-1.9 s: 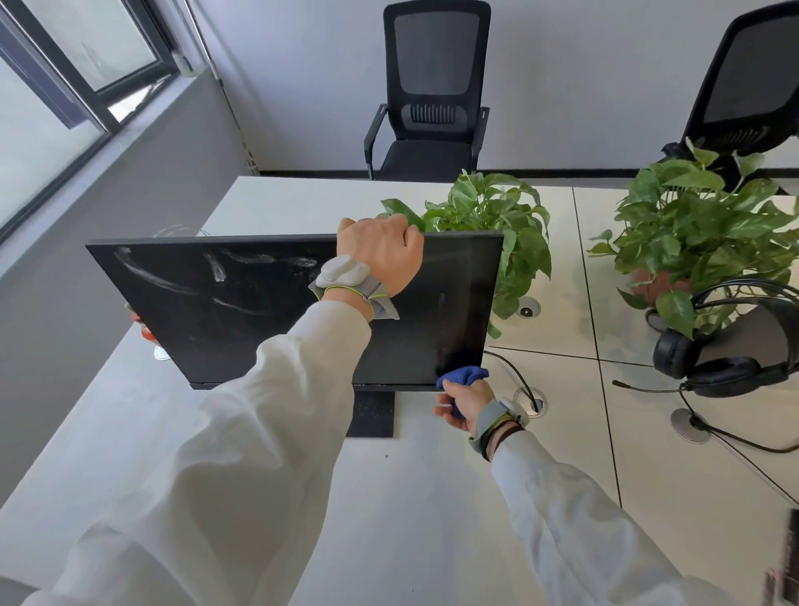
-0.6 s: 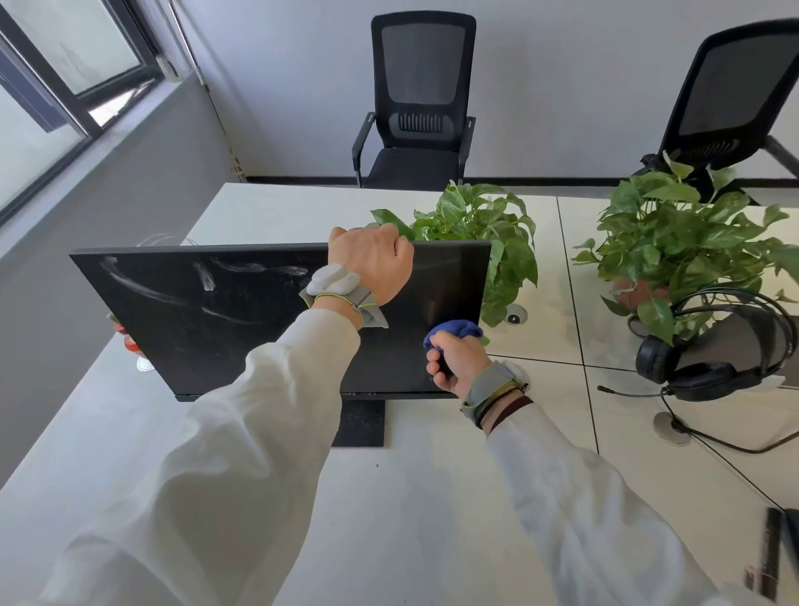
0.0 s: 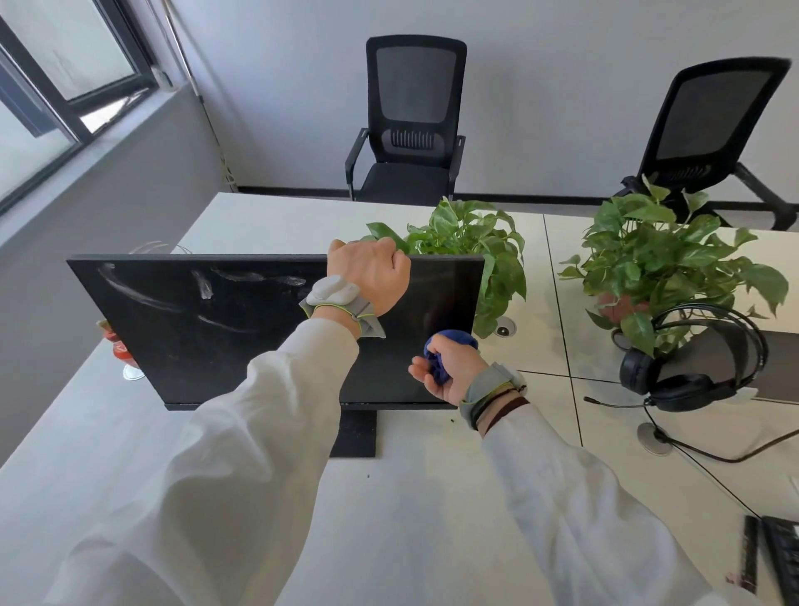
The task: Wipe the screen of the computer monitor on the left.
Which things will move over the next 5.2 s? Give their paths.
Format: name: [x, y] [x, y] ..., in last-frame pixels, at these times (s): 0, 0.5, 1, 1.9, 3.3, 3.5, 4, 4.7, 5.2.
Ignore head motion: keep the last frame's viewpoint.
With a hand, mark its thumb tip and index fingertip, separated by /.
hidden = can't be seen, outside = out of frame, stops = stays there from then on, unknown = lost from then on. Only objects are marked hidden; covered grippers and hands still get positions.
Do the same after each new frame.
blue cleaning cloth: [449, 341] [448, 331] [446, 335] [449, 332] [454, 260] [448, 279] [450, 279] [433, 262] [428, 313]
left hand: [393, 249]/[383, 269] [391, 249]/[382, 267] [394, 251]/[383, 268] [397, 260]/[385, 270] [385, 271]/[387, 260] stops
right hand: [427, 353]/[424, 356] [413, 345]/[433, 348] [424, 364]/[435, 357] [425, 362]/[435, 356] [423, 297]/[439, 287] [422, 317]/[436, 307] [446, 267]/[441, 294] [426, 250]/[431, 287] [418, 303]/[432, 340]

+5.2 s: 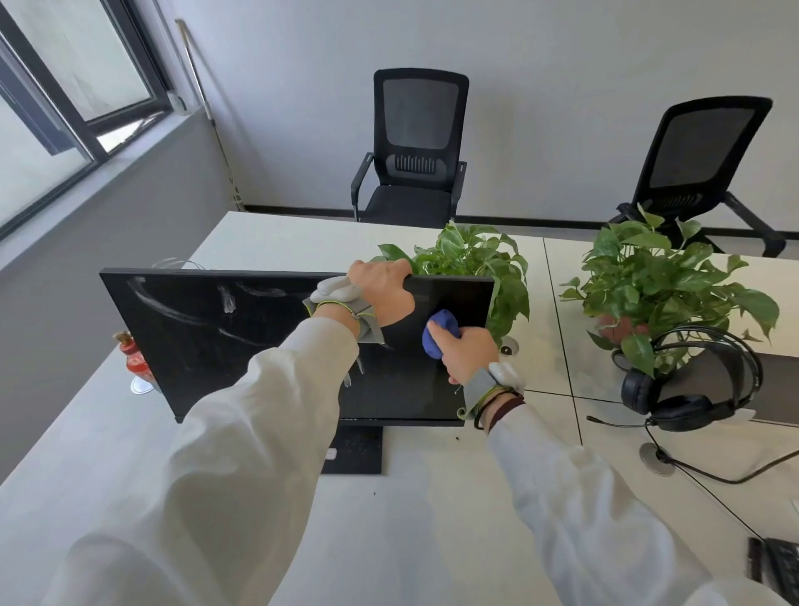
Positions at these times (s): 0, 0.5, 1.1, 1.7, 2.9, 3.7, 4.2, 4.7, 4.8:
blue cleaning cloth: [439, 331] [434, 319] [436, 328] [437, 337] [426, 417] [421, 422] [418, 427] [396, 416] [396, 417]
left hand: [396, 288]/[402, 276] [401, 287]/[404, 276] [395, 286]/[400, 274] [394, 289]/[398, 279] [391, 291]/[395, 282] [341, 268]/[329, 291] [334, 274]/[324, 287] [323, 273]/[316, 283] [326, 275]/[317, 285]
right hand: [429, 321]/[443, 357] [423, 311]/[441, 346] [422, 321]/[442, 358] [425, 327]/[442, 363] [418, 413]/[433, 435] [417, 413]/[412, 436] [419, 418]/[407, 435] [379, 428]/[387, 424] [377, 425]/[384, 424]

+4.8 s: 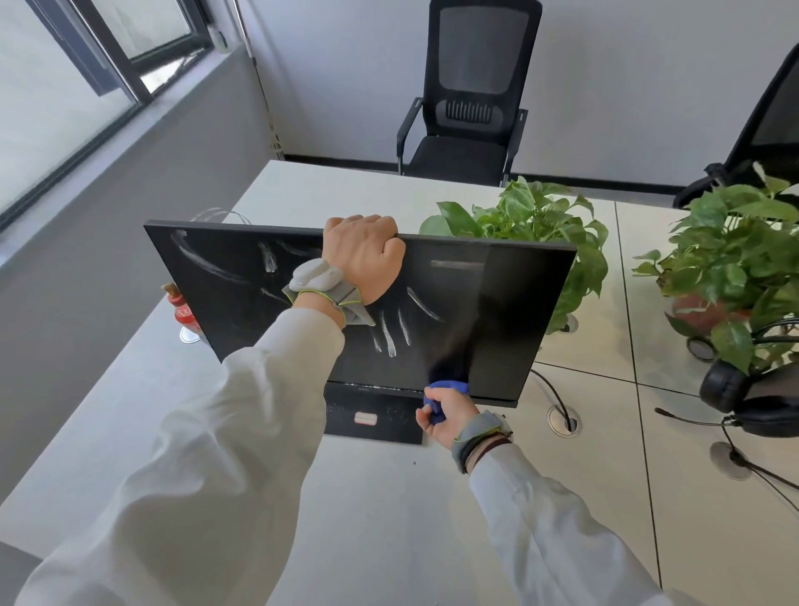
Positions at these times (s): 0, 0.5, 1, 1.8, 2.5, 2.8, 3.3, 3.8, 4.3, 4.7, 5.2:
blue cleaning cloth: [446, 392] [456, 376] [457, 354] [468, 360] [477, 293] [476, 297] [481, 262] [485, 218] [543, 246] [458, 243] [499, 263]
left hand: [386, 236]/[374, 247] [388, 241]/[378, 249] [384, 253]/[380, 250] [385, 259]/[385, 253] [382, 257]/[386, 250] [386, 254]/[391, 251] stops
right hand: [425, 399]/[433, 399] [427, 397]/[448, 392] [432, 382]/[445, 377] [438, 388]/[453, 386] [444, 324]/[470, 315] [443, 330]/[468, 319] [445, 300]/[476, 290] [444, 252]/[473, 246] [524, 242]/[558, 246] [442, 246]/[473, 242] [480, 255]/[512, 268]

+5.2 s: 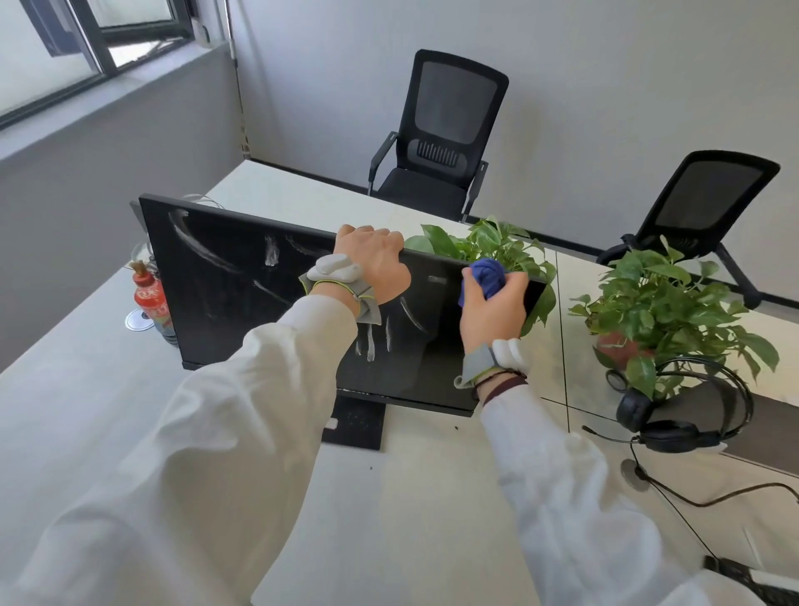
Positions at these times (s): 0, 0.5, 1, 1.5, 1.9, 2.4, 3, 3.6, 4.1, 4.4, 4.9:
blue cleaning cloth: [483, 279] [444, 304] [441, 287] [447, 276] [438, 324] [415, 371] [408, 372] [405, 367] [415, 399] [369, 401] [365, 401]
right hand: [469, 270]/[493, 284] [429, 298]/[454, 309] [423, 278]/[451, 295] [432, 265]/[457, 285] [427, 317]/[446, 333] [406, 364]/[425, 377] [407, 376]/[420, 377] [400, 375]/[418, 377] [411, 397]/[423, 413] [372, 393]/[366, 412] [370, 394]/[363, 414]

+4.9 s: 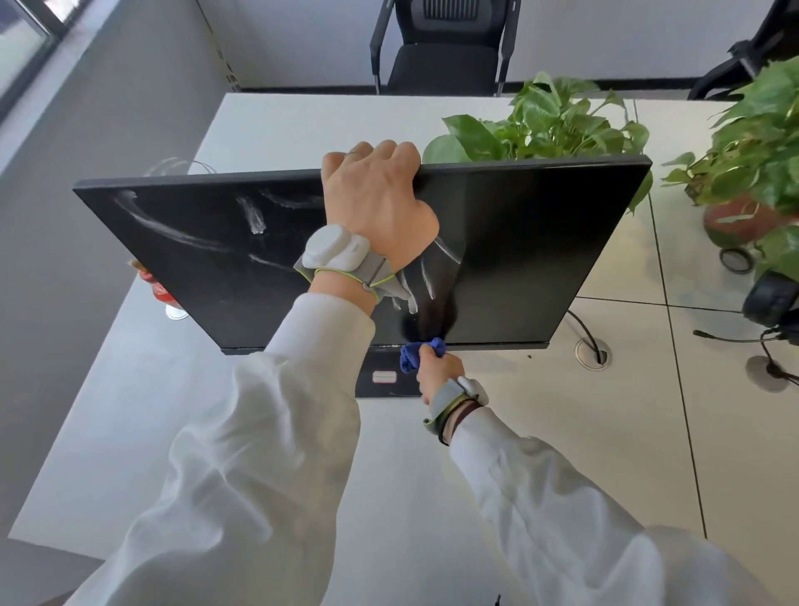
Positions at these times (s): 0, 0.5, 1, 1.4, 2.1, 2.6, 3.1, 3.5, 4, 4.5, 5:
blue cleaning cloth: [419, 354] [417, 352] [431, 360] [406, 359] [388, 346] [437, 347] [424, 355] [436, 354] [435, 339] [440, 309] [444, 290]
right hand: [424, 345]/[420, 367] [416, 346]/[419, 360] [440, 350]/[431, 369] [410, 347]/[407, 367] [392, 346]/[387, 364] [443, 347]/[441, 359] [427, 348]/[422, 359] [417, 362]/[423, 364] [426, 352]/[432, 353] [432, 325]/[439, 328] [433, 303]/[444, 307]

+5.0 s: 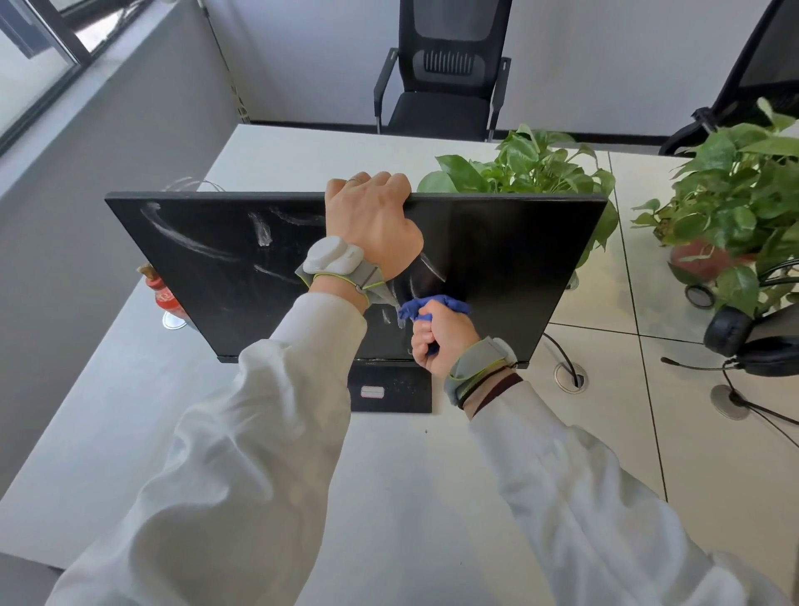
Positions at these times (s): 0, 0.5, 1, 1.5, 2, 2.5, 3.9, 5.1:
blue cleaning cloth: [431, 307] [426, 315] [427, 325] [428, 307] [435, 254] [425, 273] [427, 259] [420, 353]
right hand: [420, 319]/[430, 322] [417, 328]/[427, 327] [417, 341]/[429, 339] [416, 323]/[428, 323] [415, 272]/[424, 275] [411, 291]/[422, 290] [412, 275]/[425, 275] [416, 374]/[420, 371]

